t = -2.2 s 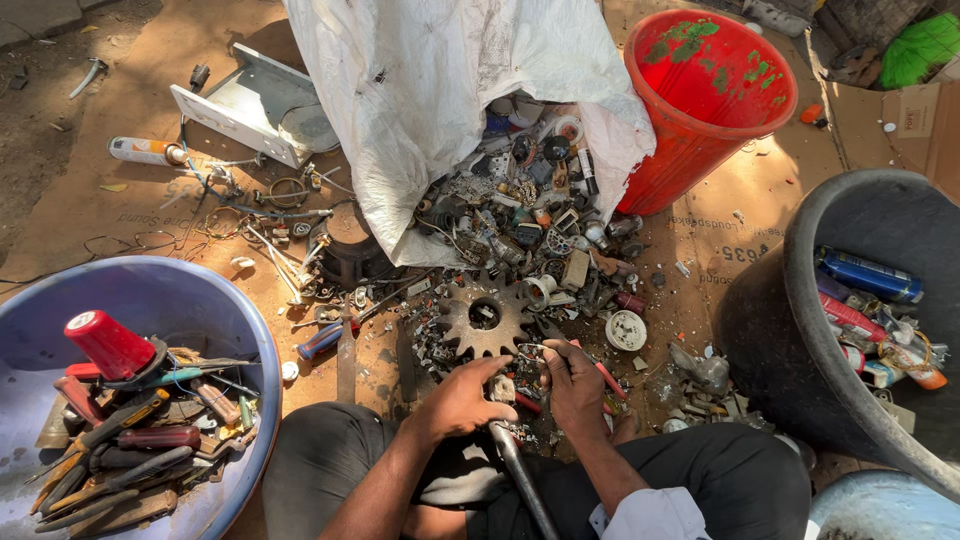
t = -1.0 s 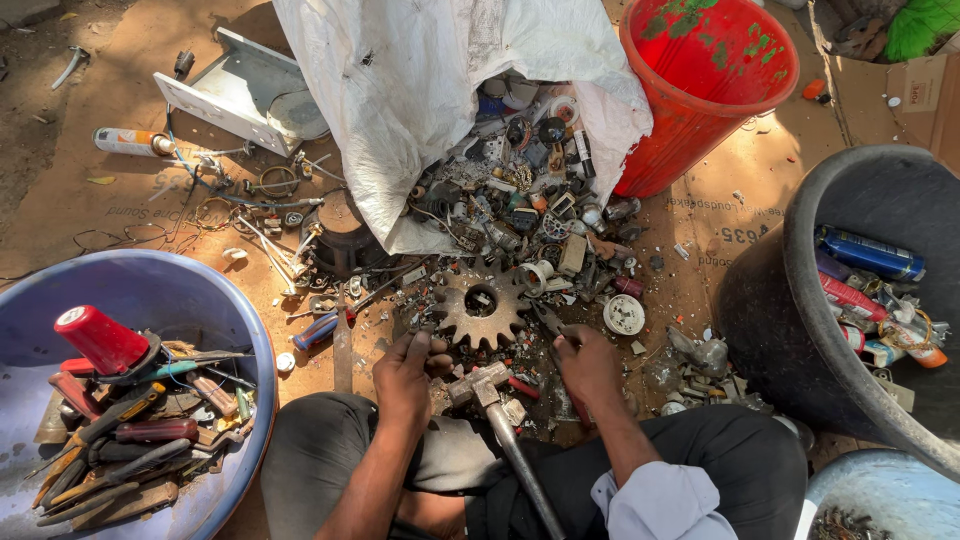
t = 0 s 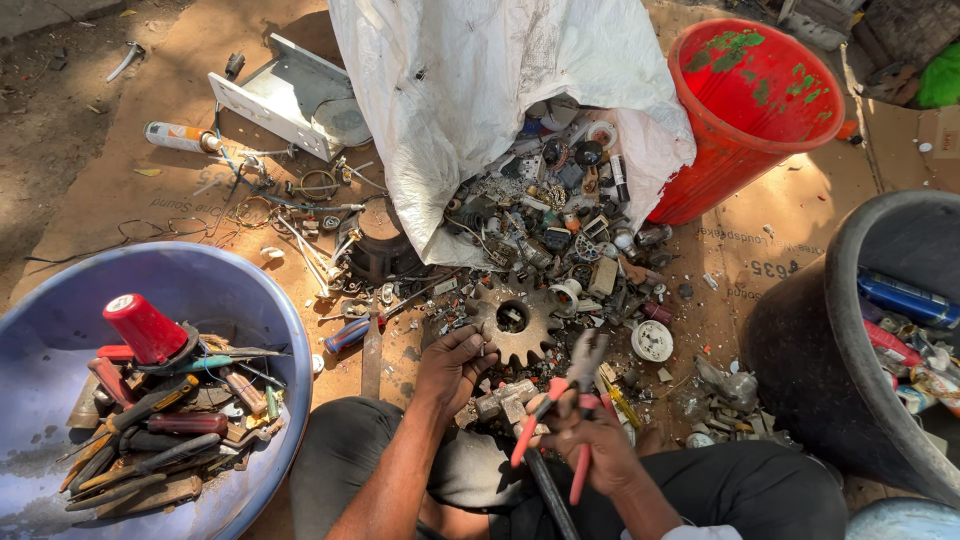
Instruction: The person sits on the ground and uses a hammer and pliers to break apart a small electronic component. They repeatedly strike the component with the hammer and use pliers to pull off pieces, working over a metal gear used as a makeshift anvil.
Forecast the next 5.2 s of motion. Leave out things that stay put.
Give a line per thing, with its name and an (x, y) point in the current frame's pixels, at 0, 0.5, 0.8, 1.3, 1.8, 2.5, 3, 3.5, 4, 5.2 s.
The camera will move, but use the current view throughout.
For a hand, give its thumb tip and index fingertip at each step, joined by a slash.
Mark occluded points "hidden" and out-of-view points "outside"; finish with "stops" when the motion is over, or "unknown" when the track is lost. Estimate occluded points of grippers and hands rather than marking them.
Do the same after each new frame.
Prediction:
red-handled pliers: (562, 408) (550, 406) (535, 412) (531, 408) (531, 401) (563, 396) stops
small dark electronic part: (483, 348) (480, 338) (493, 344) (496, 344) (495, 348) (523, 378) (534, 380) (534, 385) (533, 384) (497, 378)
left hand: (473, 337)/(479, 329) (474, 339)/(477, 323) (480, 343)/(482, 328) (492, 352)/(496, 339) (487, 356)/(494, 344) (515, 367)/(520, 356) (533, 386)/(534, 374) (531, 388)/(531, 377) (530, 385)/(529, 374) (499, 380)/(498, 366)
right hand: (565, 430)/(554, 396) (551, 454)/(534, 419) (542, 459)/(517, 433) (543, 458)/(517, 434) (543, 445)/(543, 429) (540, 391)/(535, 381) (539, 394)/(541, 389) (541, 394)/(538, 391) (541, 393)/(542, 383) (604, 348)/(596, 346)

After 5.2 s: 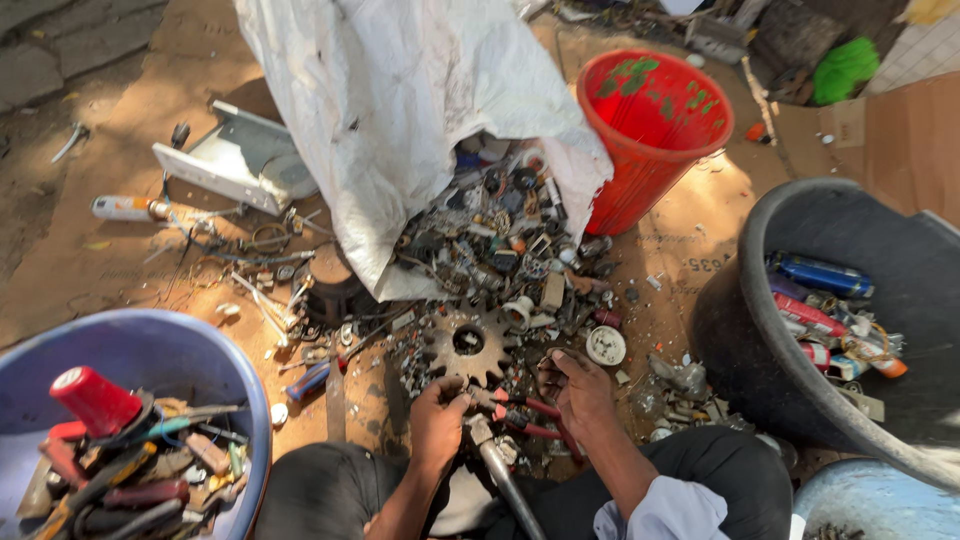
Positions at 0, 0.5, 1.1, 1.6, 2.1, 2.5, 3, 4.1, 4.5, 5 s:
small dark electronic part: (462, 395) (477, 388) (475, 384) (487, 386) (489, 388) (482, 391) (484, 392) (485, 391) (483, 393) (441, 386)
left hand: (464, 396)/(462, 383) (479, 388)/(477, 370) (457, 390)/(471, 376) (480, 383)/(485, 380) (483, 386)/(488, 393) (477, 395)/(477, 403) (477, 390)/(479, 395) (477, 389)/(482, 392) (474, 381)/(480, 387) (430, 368)/(442, 372)
right hand: (559, 352)/(552, 352) (510, 338)/(514, 321) (519, 378)/(508, 380) (495, 393)/(494, 385) (495, 394)/(495, 396) (486, 407)/(486, 399) (488, 398)/(493, 402) (491, 398)/(490, 402) (488, 406)/(490, 408) (509, 376)/(510, 372)

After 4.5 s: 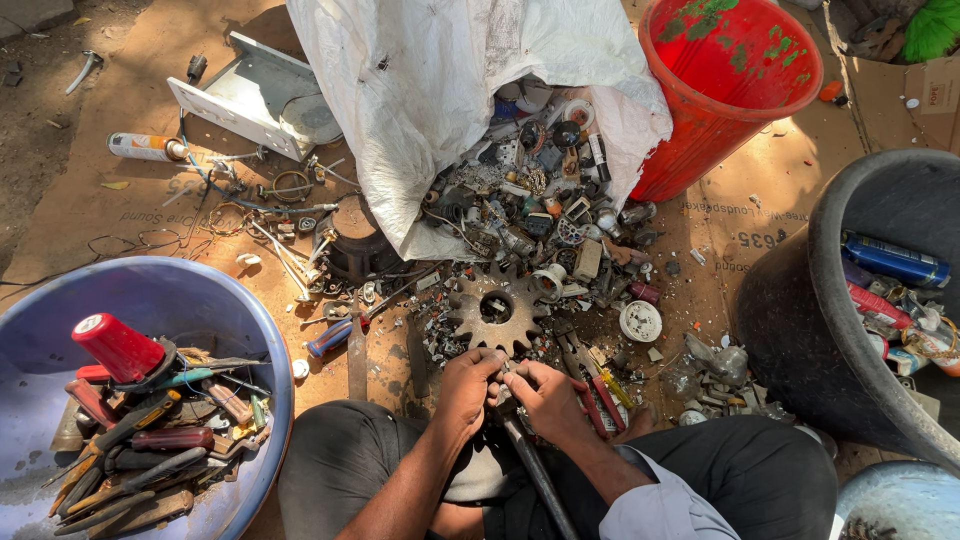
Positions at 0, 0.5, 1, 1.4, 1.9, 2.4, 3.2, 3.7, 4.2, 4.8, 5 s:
steel hammer with dark handle: (522, 445) (522, 445) (522, 445) (522, 445) (522, 445) (522, 445) (522, 445) (512, 446) (524, 437) (550, 412) (543, 396)
small dark electronic part: (506, 368) (463, 359) hidden hidden hidden hidden hidden hidden hidden hidden hidden
beige box-shaped electronic component: hidden hidden hidden hidden hidden hidden (515, 278) (431, 340) (452, 329) (460, 328) (460, 331)
left hand: (497, 355)/(503, 361) (452, 340)/(464, 345) (464, 332)/(479, 355) (467, 328)/(495, 332) (420, 333)/(425, 332) (426, 335)/(428, 331) (458, 329)/(459, 315) (453, 338)/(441, 327) (453, 355)/(436, 321) (465, 341)/(441, 319) (467, 346)/(443, 324)
right hand: (511, 382)/(512, 383) (535, 353)/(535, 349) (554, 301)/(544, 303) (590, 355)/(554, 366) (868, 537)/(872, 519) (558, 325)/(563, 315) (524, 282)/(529, 266) (515, 418)/(524, 384) (514, 442)/(530, 466) (531, 431)/(539, 418) (528, 416)/(532, 407)

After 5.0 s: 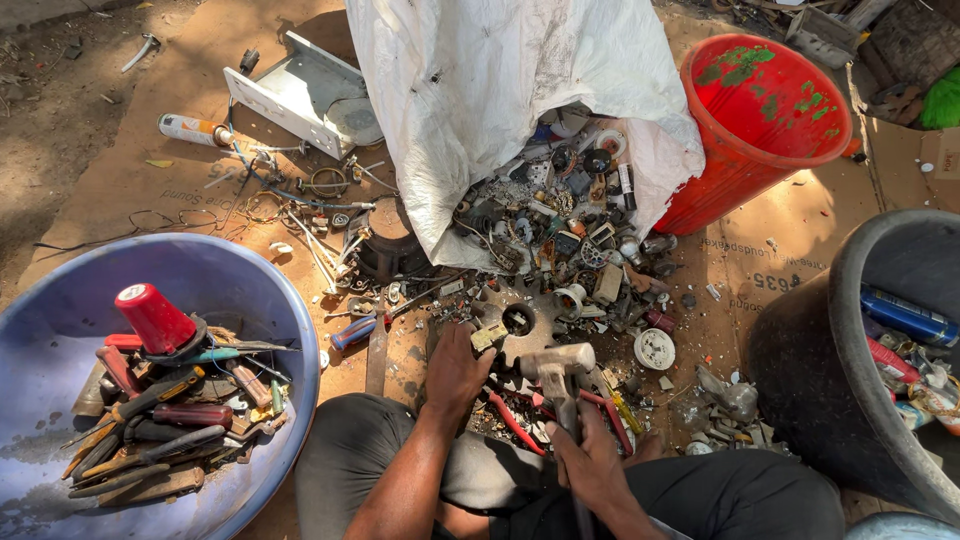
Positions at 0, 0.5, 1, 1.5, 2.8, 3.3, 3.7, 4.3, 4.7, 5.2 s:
steel hammer with dark handle: (566, 408) (539, 362) (538, 360) (536, 360) (547, 373) (551, 362) (539, 365) (562, 397) stops
left hand: (493, 353)/(472, 329) (483, 356)/(476, 329) (495, 354)/(477, 331) (494, 348)/(478, 330) (494, 358)/(476, 334) (495, 362)/(477, 336) (491, 352)/(477, 332) (460, 320)/(479, 345) (470, 324)/(478, 341) (504, 348)/(467, 318)
right hand: (551, 426)/(554, 418) (526, 378)/(536, 352) (527, 374)/(536, 354) (531, 376)/(539, 361) (530, 391)/(547, 389) (538, 379)/(547, 371) (529, 381)/(544, 373) (547, 401)/(552, 410) (547, 394)/(549, 406) (542, 399)/(546, 405)

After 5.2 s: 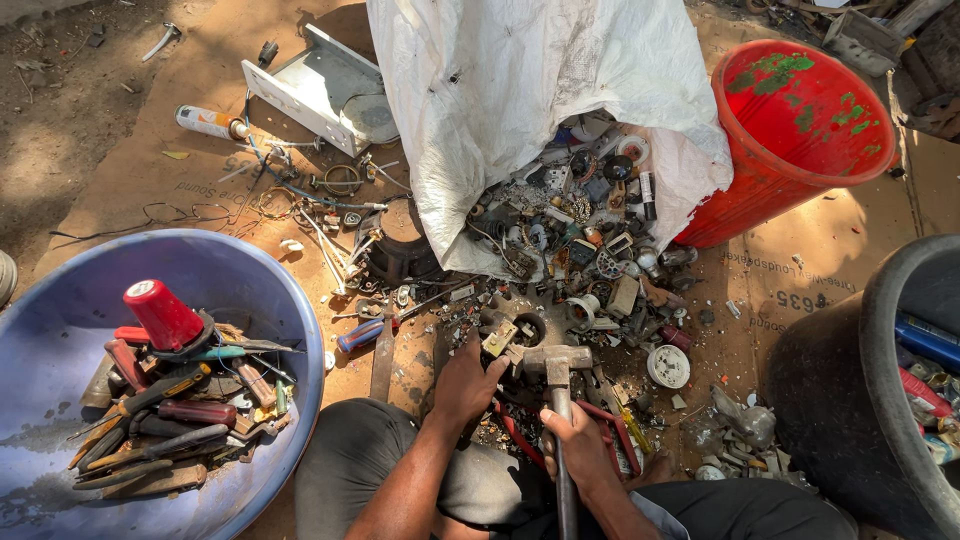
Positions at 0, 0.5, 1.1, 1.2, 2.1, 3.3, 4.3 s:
steel hammer with dark handle: (561, 405) (551, 378) (543, 342) (576, 352) (530, 352) (543, 411) (536, 425)
red-handled pliers: (521, 420) (521, 420) (521, 420) (521, 420) (521, 420) (521, 420) (610, 421)
beige box-shaped electronic component: (499, 337) (497, 340) (497, 335) (500, 340) (496, 344) (500, 333) (493, 365)
left hand: (507, 357)/(471, 323) (499, 360)/(484, 330) (497, 362)/(484, 334) (493, 361)/(485, 335) (496, 362)/(484, 335) (497, 357)/(485, 343) (499, 374)/(486, 369)
right hand: (543, 411)/(547, 417) (538, 397)/(550, 381) (543, 369)/(552, 362) (563, 373)/(567, 362) (531, 366)/(543, 367) (527, 419)/(536, 431) (615, 453)/(642, 470)

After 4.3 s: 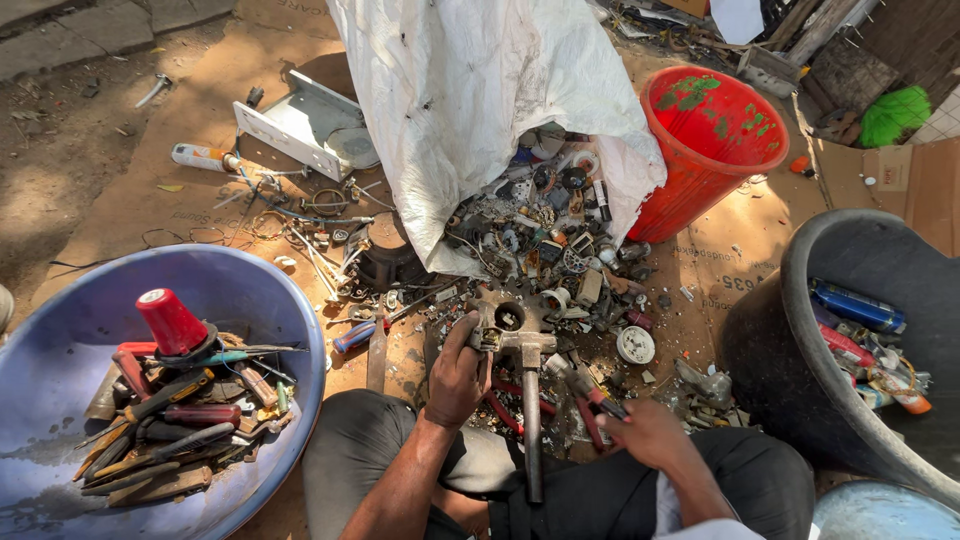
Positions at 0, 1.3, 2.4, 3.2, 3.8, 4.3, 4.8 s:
red-handled pliers: (594, 396) (558, 435) (544, 450) (537, 451) (525, 430) (525, 431) (521, 437)
beige box-shaped electronic component: (485, 339) (516, 353) (499, 379) (485, 390) (468, 358) (485, 362) (481, 372)
left hand: (490, 348)/(479, 342) (499, 359)/(495, 369) (508, 342)/(496, 369) (492, 343)/(501, 374) (439, 326)/(470, 337) (478, 329)/(487, 358) (465, 330)/(489, 358)
right hand: (600, 420)/(626, 435) (599, 484)/(545, 432) (568, 504)/(568, 496) (564, 499)/(541, 455) (556, 490)/(528, 465) (554, 494)/(538, 484) (539, 489)/(530, 441)

